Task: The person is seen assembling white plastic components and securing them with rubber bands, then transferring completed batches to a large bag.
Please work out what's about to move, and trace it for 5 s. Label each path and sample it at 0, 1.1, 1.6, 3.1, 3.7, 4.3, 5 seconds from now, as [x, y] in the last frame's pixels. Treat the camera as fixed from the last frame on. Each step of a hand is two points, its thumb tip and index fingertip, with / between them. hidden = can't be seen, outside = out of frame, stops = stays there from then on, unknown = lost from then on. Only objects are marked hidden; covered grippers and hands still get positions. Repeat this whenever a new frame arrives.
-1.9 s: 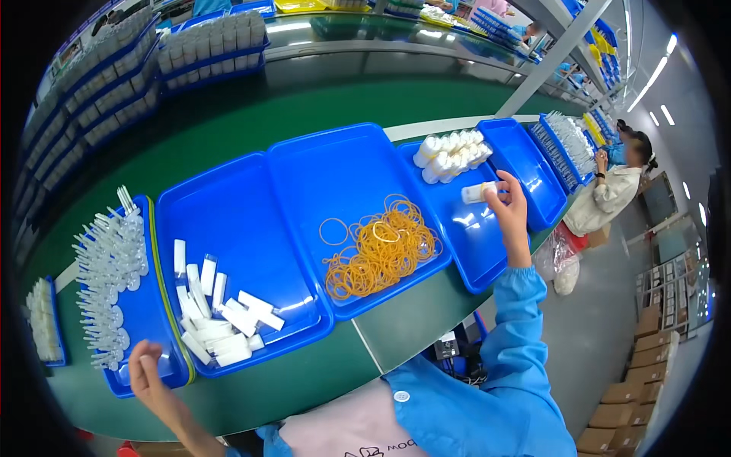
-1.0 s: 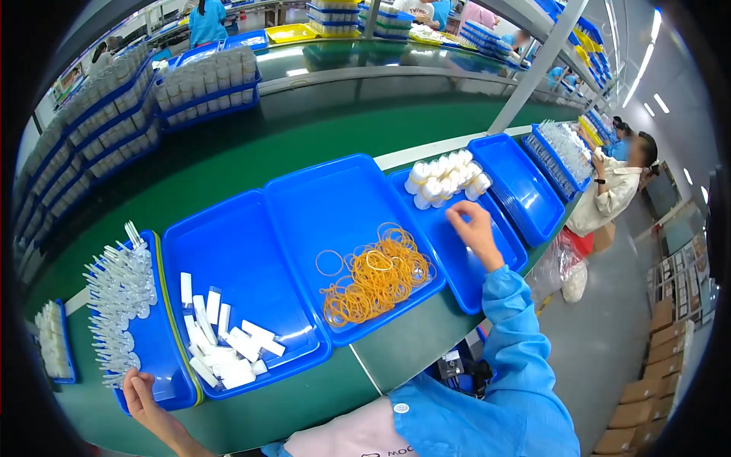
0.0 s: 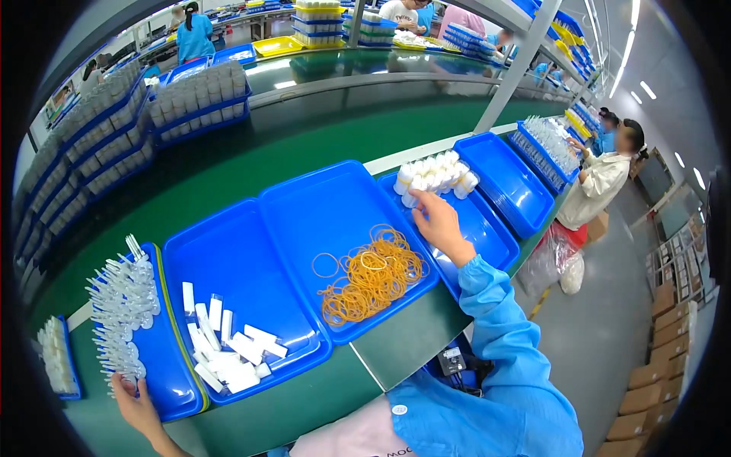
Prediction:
round four-prong applicator base: hidden [163, 398] [202, 394] [275, 392] [279, 395] [273, 384] [257, 375]
white plastic tube: hidden [275, 326] [264, 325] [266, 333] [276, 344] [275, 364] [250, 351]
white plastic tube: hidden [255, 322] [240, 307] stops
left hand: [135, 384]/[122, 373] [165, 411]/[156, 398] [200, 404]/[192, 393] [275, 402]/[268, 391] [282, 403]/[271, 396] [277, 391]/[262, 379] [267, 386]/[250, 378]
right hand: [418, 211]/[413, 194] [282, 328]/[250, 315] [286, 330]/[265, 323] [256, 320]/[245, 308] [268, 325]/[266, 320] [266, 354]/[264, 346] [248, 283]/[248, 278]

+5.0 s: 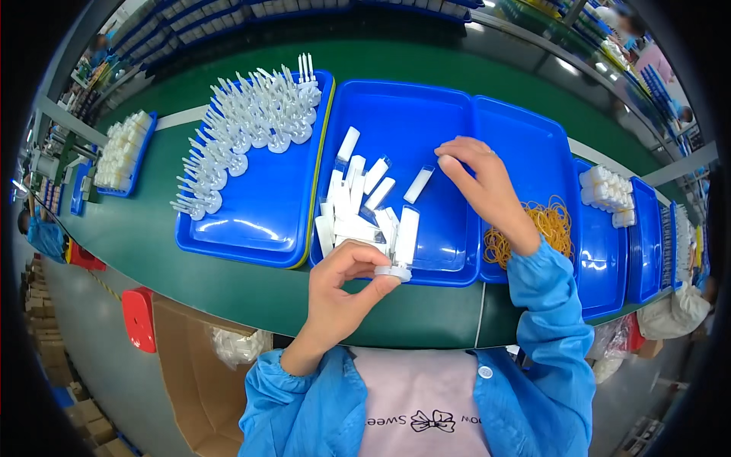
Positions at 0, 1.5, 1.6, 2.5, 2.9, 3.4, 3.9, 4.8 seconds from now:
round four-prong applicator base: [394, 265] [361, 263] [353, 261] [395, 285] [401, 285] [385, 266] [350, 256] [417, 301]
white plastic tube: [405, 236] hidden hidden [413, 263] [420, 265] hidden hidden hidden
white plastic tube: [419, 184] [371, 239] [364, 236] hidden hidden hidden hidden hidden
white plastic tube: [391, 231] [391, 231] [391, 231] [439, 199] [430, 215] [395, 241] hidden hidden
white plastic tube: hidden hidden hidden [401, 223] [401, 223] hidden hidden [435, 232]
left hand: [396, 282]/[385, 264] [358, 276]/[352, 257] [351, 274]/[344, 255] [380, 297]/[395, 287] [381, 302]/[405, 285] [369, 273]/[364, 257] [341, 265]/[338, 251] [399, 319]/[422, 310]
right hand: [442, 168]/[439, 163] [405, 225]/[395, 203] [402, 226]/[391, 202] [445, 155]/[439, 177] [430, 170]/[427, 197] [411, 217]/[400, 204] [421, 246]/[407, 237] [439, 221]/[433, 197]

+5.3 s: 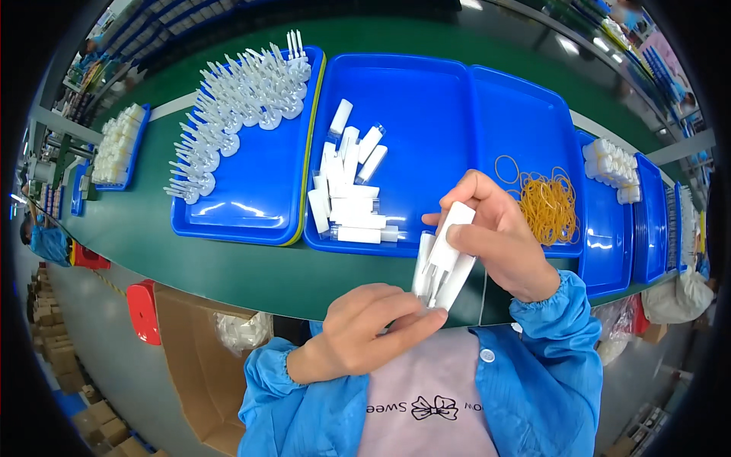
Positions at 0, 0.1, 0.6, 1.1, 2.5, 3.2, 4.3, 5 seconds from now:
round four-prong applicator base: [428, 304] [432, 312] [440, 326] [438, 302] [372, 267] [411, 245] [392, 273] [542, 205]
white plastic tube: [451, 238] [454, 249] [462, 294] [449, 260] hidden hidden hidden hidden
orange rubber band: [507, 169] [507, 169] [507, 169] [507, 169] [505, 164] [394, 290] [421, 284] [561, 212]
left hand: [416, 316]/[436, 317] [415, 327]/[435, 327] [423, 343]/[434, 344] [437, 286]/[451, 235] [407, 261]/[399, 205] [436, 265]/[427, 242] [380, 242]/[407, 201] [301, 241]/[327, 177]
right hand: [446, 234]/[445, 205] [450, 245]/[448, 213] [462, 289]/[465, 258] [446, 296]/[455, 237] [515, 174]/[518, 174] [425, 333]/[419, 325] [409, 309]/[393, 234] [546, 234]/[564, 210]

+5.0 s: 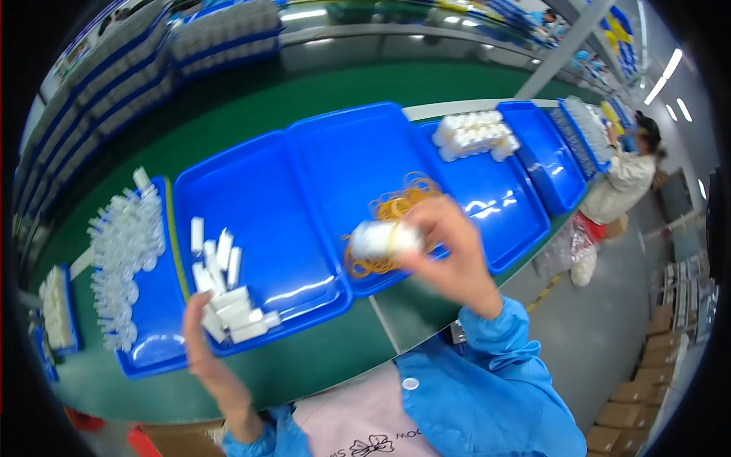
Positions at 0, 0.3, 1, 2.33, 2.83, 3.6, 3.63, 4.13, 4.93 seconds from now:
round four-prong applicator base: [375, 240] [498, 165] [496, 156] [474, 169] stops
orange rubber band: [392, 239] [505, 163] [503, 150] hidden hidden hidden hidden hidden hidden
round four-prong applicator base: hidden hidden hidden [172, 376] [278, 374] [285, 357] [285, 357] [226, 348] [272, 349]
white plastic tube: hidden hidden hidden hidden [289, 280] [290, 331] [288, 337] [221, 320] [279, 325]
white plastic tube: hidden hidden hidden [274, 302] [274, 302] [274, 302] [274, 302] [277, 300] [264, 263]
left hand: [191, 365]/[198, 300] [140, 343]/[139, 329] [131, 343]/[121, 336] [174, 386]/[161, 366] [280, 389]/[267, 369] [287, 365]/[276, 352] [287, 363]/[275, 352] [229, 357]/[214, 347] [269, 359]/[266, 348]
right hand: [403, 256]/[408, 227] [505, 165]/[512, 147] [503, 149]/[510, 136] [290, 274]/[267, 264] [291, 273]/[271, 241] [284, 326]/[271, 300] [284, 333]/[271, 308] [293, 295]/[273, 290] [267, 236]/[258, 224]

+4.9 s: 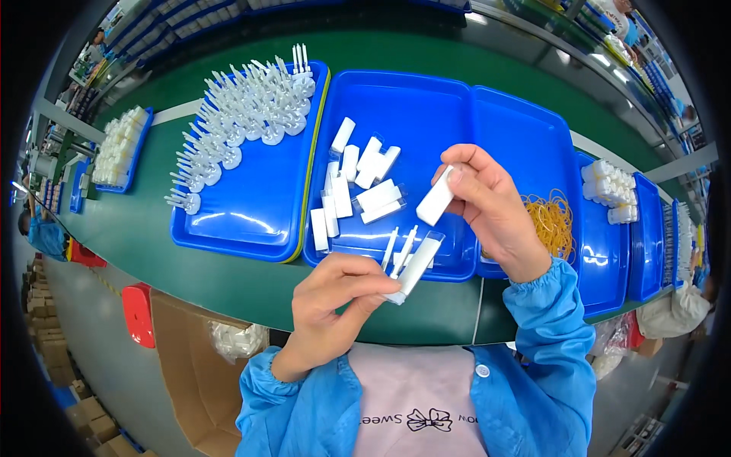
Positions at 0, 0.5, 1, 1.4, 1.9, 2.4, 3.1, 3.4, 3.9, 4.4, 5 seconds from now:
round four-prong applicator base: [395, 286] [395, 297] [353, 269] [339, 271] [381, 301] [383, 318] [348, 274] [363, 293] [392, 313] [398, 320] [406, 330]
white plastic tube: [418, 264] [415, 281] hidden hidden hidden hidden hidden hidden hidden hidden hidden
white plastic tube: [437, 197] [423, 239] [366, 243] [354, 248] hidden hidden hidden hidden hidden hidden hidden
white plastic tube: [376, 194] [376, 194] [376, 194] [414, 166] [418, 222] [416, 254] [356, 245] [377, 264] hidden hidden hidden
white plastic tube: [383, 211] [383, 211] [383, 211] [383, 211] [383, 211] [383, 211] [379, 214] [414, 188] [430, 222] [423, 249] [427, 288]
left hand: [382, 293]/[391, 281] [383, 305]/[397, 292] [349, 280]/[345, 259] [332, 279]/[327, 257] [369, 306]/[376, 296] [372, 318]/[377, 308] [338, 281]/[336, 267] [352, 298]/[355, 288] [374, 329]/[397, 320] [385, 340]/[407, 331] [388, 345]/[408, 340]
right hand: [454, 173]/[442, 157] [429, 216]/[419, 199] [411, 192]/[406, 174] [432, 169]/[424, 159] [437, 198]/[424, 154] [433, 245]/[425, 219] [399, 218]/[392, 203] [426, 180]/[413, 178] [439, 201]/[419, 171] [428, 233]/[409, 201] [434, 272]/[411, 244]

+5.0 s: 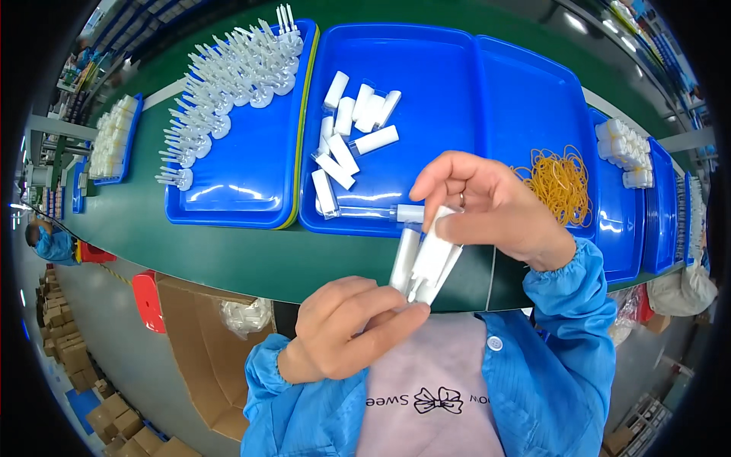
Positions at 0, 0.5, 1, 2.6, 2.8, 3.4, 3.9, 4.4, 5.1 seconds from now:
round four-prong applicator base: [412, 297] [420, 304] [363, 284] [384, 285] [418, 274] [378, 263] [427, 268] [619, 178] [628, 173]
orange rubber band: hidden hidden hidden [457, 269] [442, 235] [448, 276] [572, 219] [627, 185] [636, 174]
left hand: [393, 315]/[415, 309] [424, 322]/[438, 242] [365, 270]/[374, 258] [402, 328]/[429, 223] [437, 287]/[429, 200] [423, 267]/[411, 249] [424, 259]/[428, 192] [311, 228]/[284, 191] [206, 209]/[201, 200]
right hand: [442, 231]/[415, 199] [437, 279]/[411, 250] [517, 156]/[518, 156] [580, 201]/[536, 246] [527, 251]/[479, 251] [516, 285]/[507, 242] [424, 280]/[415, 249] [619, 197]/[635, 175] [636, 168]/[647, 163]

